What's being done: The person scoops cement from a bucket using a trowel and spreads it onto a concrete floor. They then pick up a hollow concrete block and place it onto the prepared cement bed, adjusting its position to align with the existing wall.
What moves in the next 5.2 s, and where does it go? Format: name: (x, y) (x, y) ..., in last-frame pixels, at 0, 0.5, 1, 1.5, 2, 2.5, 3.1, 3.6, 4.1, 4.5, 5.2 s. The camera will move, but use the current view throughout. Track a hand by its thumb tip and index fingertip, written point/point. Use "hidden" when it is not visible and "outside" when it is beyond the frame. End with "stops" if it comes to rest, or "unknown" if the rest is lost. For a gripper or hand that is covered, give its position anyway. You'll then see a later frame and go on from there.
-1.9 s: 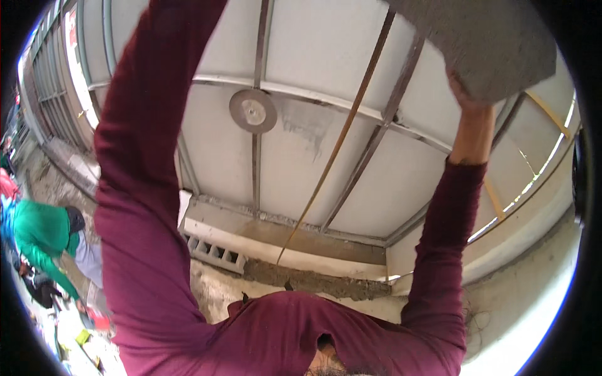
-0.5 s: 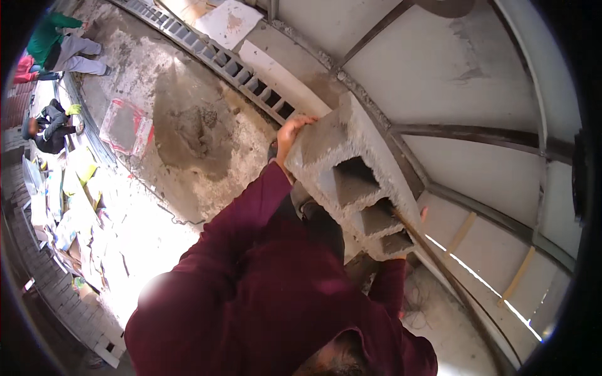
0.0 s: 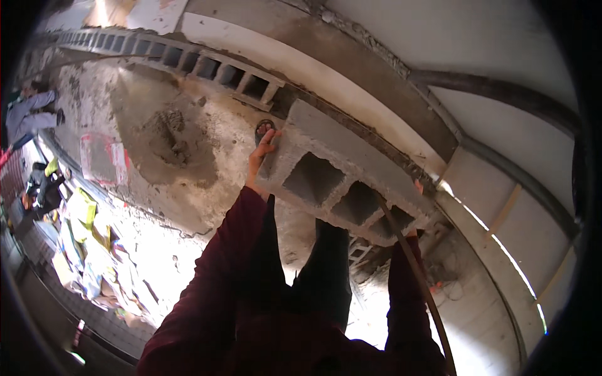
gray hollow concrete block: (346, 180) (330, 153) (326, 141) (323, 132) (323, 130) (321, 128) stops
left hand: (273, 146)/(280, 130) (272, 129)/(278, 124) (277, 121)/(283, 120) (277, 116)/(277, 111) (278, 117)/(278, 111) (273, 113)/(276, 107) (284, 118)/(285, 113) (294, 124)/(288, 118) (299, 122)/(292, 116) (296, 127)/(292, 122) (290, 123)/(289, 123)
right hand: (416, 184)/(406, 179) (384, 161)/(376, 160) (372, 156)/(364, 156) (369, 148)/(361, 148) (366, 146)/(358, 146) (365, 142)/(357, 142) (365, 139)/(357, 139) (373, 136)/(363, 133) (354, 147)/(356, 145) stops

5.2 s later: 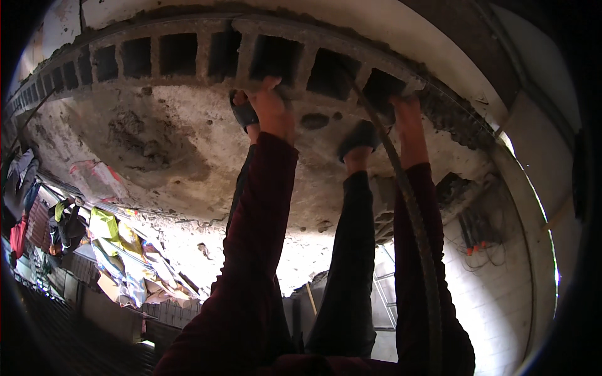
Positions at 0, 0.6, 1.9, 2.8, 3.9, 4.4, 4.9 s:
gray hollow concrete block: (329, 68) (330, 70) (331, 64) (354, 55) (341, 68) (329, 67) (330, 68)
left hand: (271, 80)/(269, 79) (273, 79)/(269, 82) (282, 72)/(264, 63) (285, 46)/(266, 50) (267, 63)/(246, 46) (256, 68)/(235, 50) (257, 68)/(235, 50)
right hand: (390, 99)/(392, 95) (388, 93)/(390, 94) (394, 90)/(388, 83) (422, 91)/(416, 69) (391, 91)/(397, 89) (382, 93)/(388, 88) (383, 94)/(389, 85)

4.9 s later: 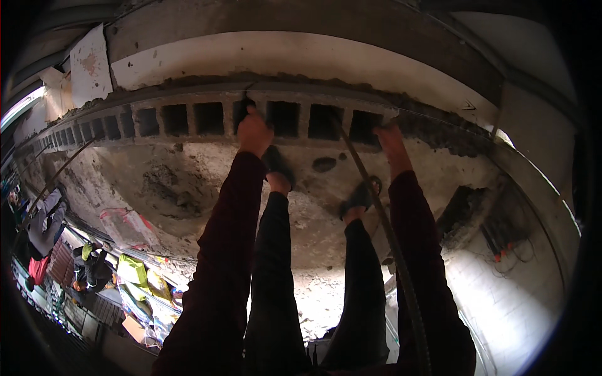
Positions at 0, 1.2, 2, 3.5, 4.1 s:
left hand: (271, 125)/(252, 112) (269, 124)/(250, 108) (270, 119)/(254, 107) (234, 230)/(222, 219) (243, 306)/(231, 298)
right hand: (374, 129)/(379, 121) (373, 128)/(376, 128) (380, 126)/(380, 124) (411, 242)/(414, 229) (421, 285)/(426, 269)

